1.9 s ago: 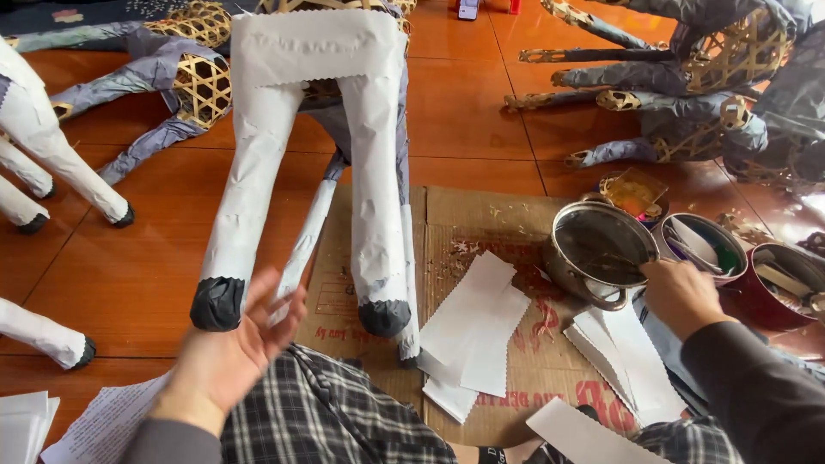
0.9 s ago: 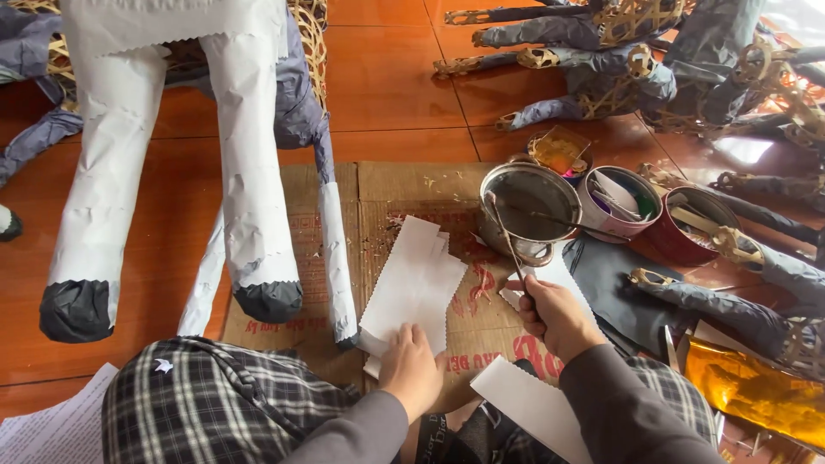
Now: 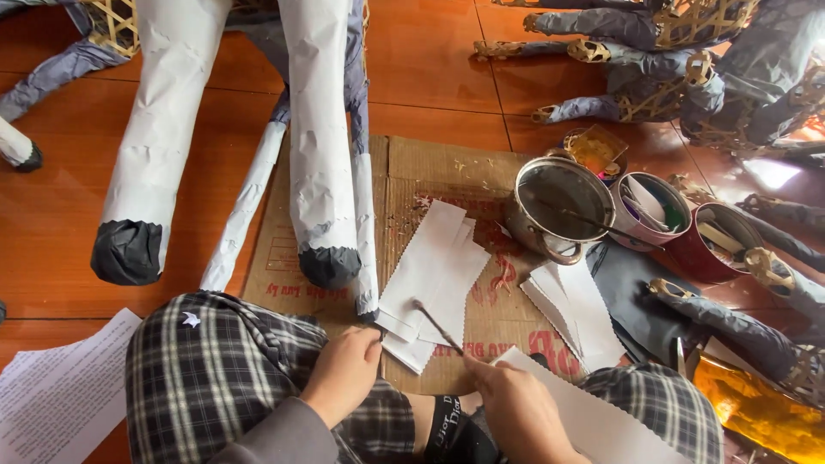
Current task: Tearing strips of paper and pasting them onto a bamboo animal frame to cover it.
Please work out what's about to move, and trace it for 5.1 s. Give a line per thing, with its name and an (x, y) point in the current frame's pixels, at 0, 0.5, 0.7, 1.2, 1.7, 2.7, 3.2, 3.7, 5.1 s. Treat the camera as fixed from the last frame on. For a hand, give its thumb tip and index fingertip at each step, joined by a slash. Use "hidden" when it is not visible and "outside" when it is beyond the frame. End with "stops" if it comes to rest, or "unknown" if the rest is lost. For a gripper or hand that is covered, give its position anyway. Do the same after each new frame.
paper-covered bamboo animal frame: (255, 39) (255, 39) (255, 39) (255, 39) (255, 39) (255, 39) (255, 39) (255, 39) outside
thin glue brush: (441, 330) (441, 351) (450, 304) (467, 238) (589, 226) hidden hidden hidden hidden
white zigzag-edged paper strip: (420, 268) (420, 268) (420, 268) (420, 268) (438, 247) outside outside outside outside
left hand: (376, 343)/(381, 335) (406, 342)/(410, 316) (434, 351)/(407, 310) (439, 349)/(403, 312) (429, 242)/(429, 249) outside outside outside outside
right hand: (482, 378)/(466, 355) (487, 398)/(468, 378) (491, 348)/(470, 338) (494, 279)/(476, 276) (610, 255)/(583, 234) outside outside outside outside

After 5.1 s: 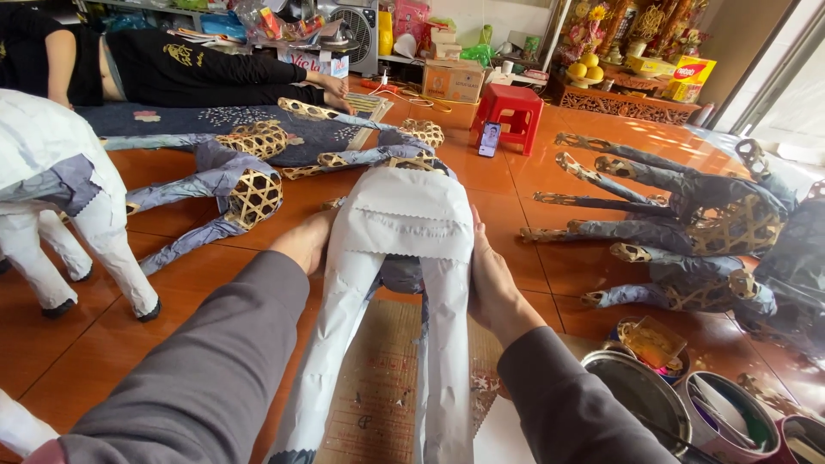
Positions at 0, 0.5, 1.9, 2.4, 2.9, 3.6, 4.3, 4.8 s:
paper-covered bamboo animal frame: (404, 240) (379, 228) stops
thin glue brush: hidden hidden outside hidden hidden (644, 440) hidden hidden
white zigzag-edged paper strip: (407, 196) (388, 184) stops
white zigzag-edged paper strip: hidden outside outside outside outside outside (593, 433) (395, 146)
left hand: (346, 191)/(351, 214) outside outside outside outside outside (580, 409)/(578, 420) (270, 112)/(273, 127)
right hand: (481, 222)/(461, 215) (647, 431)/(644, 419) outside unknown

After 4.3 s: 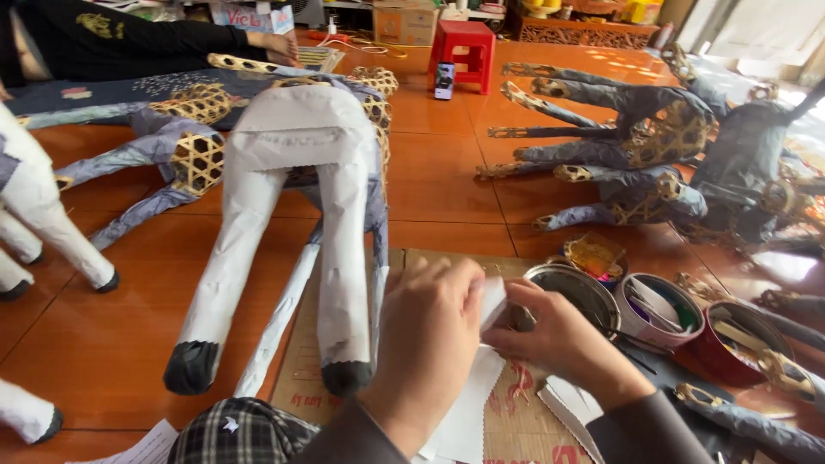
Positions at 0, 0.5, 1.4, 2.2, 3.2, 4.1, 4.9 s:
paper-covered bamboo animal frame: (304, 161) (304, 161) (304, 161) (311, 159) (282, 155) (354, 184) (350, 215)
white zigzag-edged paper strip: (490, 307) (286, 62) (314, 93) (311, 87) (327, 244) stops
left hand: (470, 284)/(469, 293) (134, 32)/(141, 47) (259, 104)/(258, 128) (251, 108)/(261, 107) (209, 190)/(262, 201) (336, 315)/(326, 308) (336, 344)/(303, 312)
right hand: (483, 339)/(474, 297) (403, 64)/(397, 67) (371, 95)/(373, 119) (364, 92)/(367, 129) (376, 202)/(325, 235) (384, 335)/(391, 317) (393, 368)/(402, 336)

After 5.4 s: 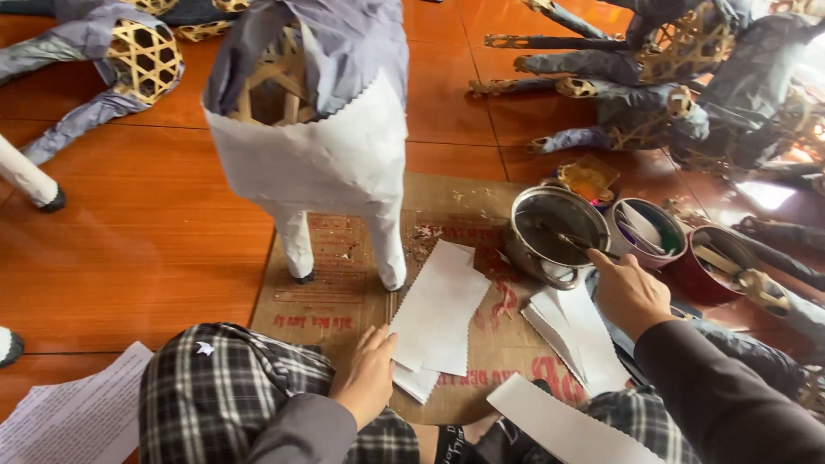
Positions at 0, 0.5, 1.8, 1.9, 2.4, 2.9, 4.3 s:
thin glue brush: (583, 247) (536, 279) (441, 371) (428, 363) (442, 381) (488, 299) (576, 269)
left hand: (388, 359)/(393, 336) (435, 367)/(414, 340) (367, 361)/(381, 340) (368, 362)/(383, 345) (410, 368)/(407, 335) (399, 352)/(409, 351) (407, 317)/(404, 308)
right hand: (607, 276)/(587, 249) (541, 304)/(529, 306) (492, 420)/(471, 396) (487, 414)/(460, 387) (498, 425)/(478, 404) (523, 339)/(507, 334) (460, 345)/(451, 308)

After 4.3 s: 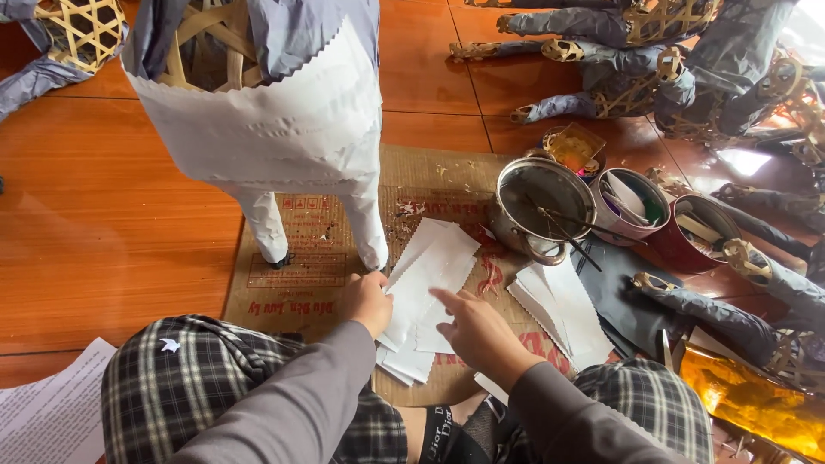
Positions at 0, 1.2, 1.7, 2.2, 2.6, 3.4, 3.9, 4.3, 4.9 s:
thin glue brush: (567, 238) (567, 238) (567, 238) (567, 238) (567, 238) (567, 238) (567, 238) (567, 238) (528, 245)
white zigzag-edged paper strip: (423, 281) (470, 243) (257, 182) (201, 66) (235, 61) (251, 65) (221, 65) (241, 69) (241, 69)
white zigzag-edged paper strip: hidden hidden (321, 338) (321, 338) (321, 338) (321, 338) (321, 338) (321, 338) (406, 289)
left hand: (388, 298)/(384, 288) (451, 250)/(456, 207) (97, 181)/(100, 178) (8, 86)/(60, 93) (76, 41)/(126, 82) (85, 51)/(129, 50) (17, 19)/outside outside/(62, 121) (359, 354)/(363, 336)
right hand: (443, 327)/(433, 288) (471, 249)/(468, 224) (421, 222)/(421, 201) (379, 68)/(373, 88) (367, 45)/(354, 75) (358, 64)/(384, 40) (302, 72)/outside (449, 178)/(466, 167) (548, 284)/(551, 278)

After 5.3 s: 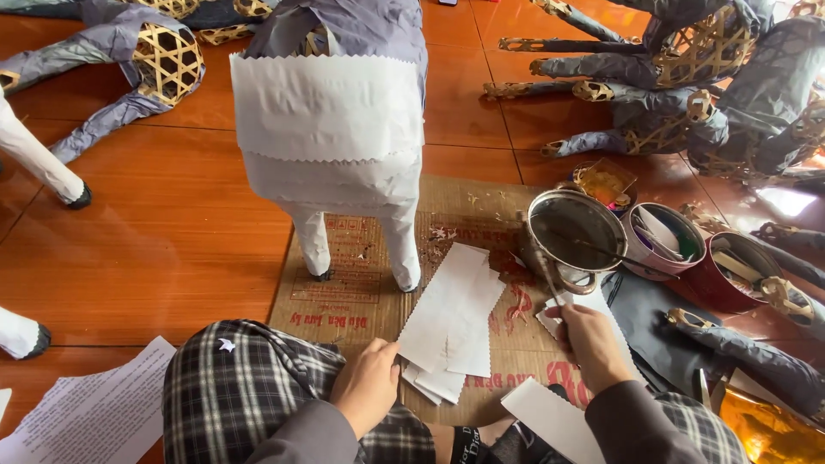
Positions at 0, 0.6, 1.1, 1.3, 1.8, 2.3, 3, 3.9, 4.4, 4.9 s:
thin glue brush: (548, 277) (457, 345) (466, 388) (454, 396) (471, 276) (567, 260) (601, 256) hidden hidden hidden
white zigzag-edged paper strip: (443, 307) (444, 306) (444, 306) (444, 306) (444, 306) (461, 311) (456, 298) (355, 149) (265, 29) (307, 63)
left hand: (395, 365)/(398, 349) (369, 346)/(384, 324) (390, 377)/(415, 337) (406, 374)/(417, 339) (418, 381)/(412, 343) (422, 322)/(425, 319) (431, 280)/(437, 279) (205, 159)/(200, 154) (125, 58)/(147, 68) (229, 91)/(243, 105)
right hand: (567, 319)/(544, 317) (508, 385)/(490, 372) (515, 431)/(497, 414) (506, 434)/(493, 420) (506, 318)/(500, 327) (580, 274)/(564, 269) (460, 345)/(458, 319) (472, 170)/(475, 145) (425, 29)/(416, 73) (408, 76)/(403, 96)

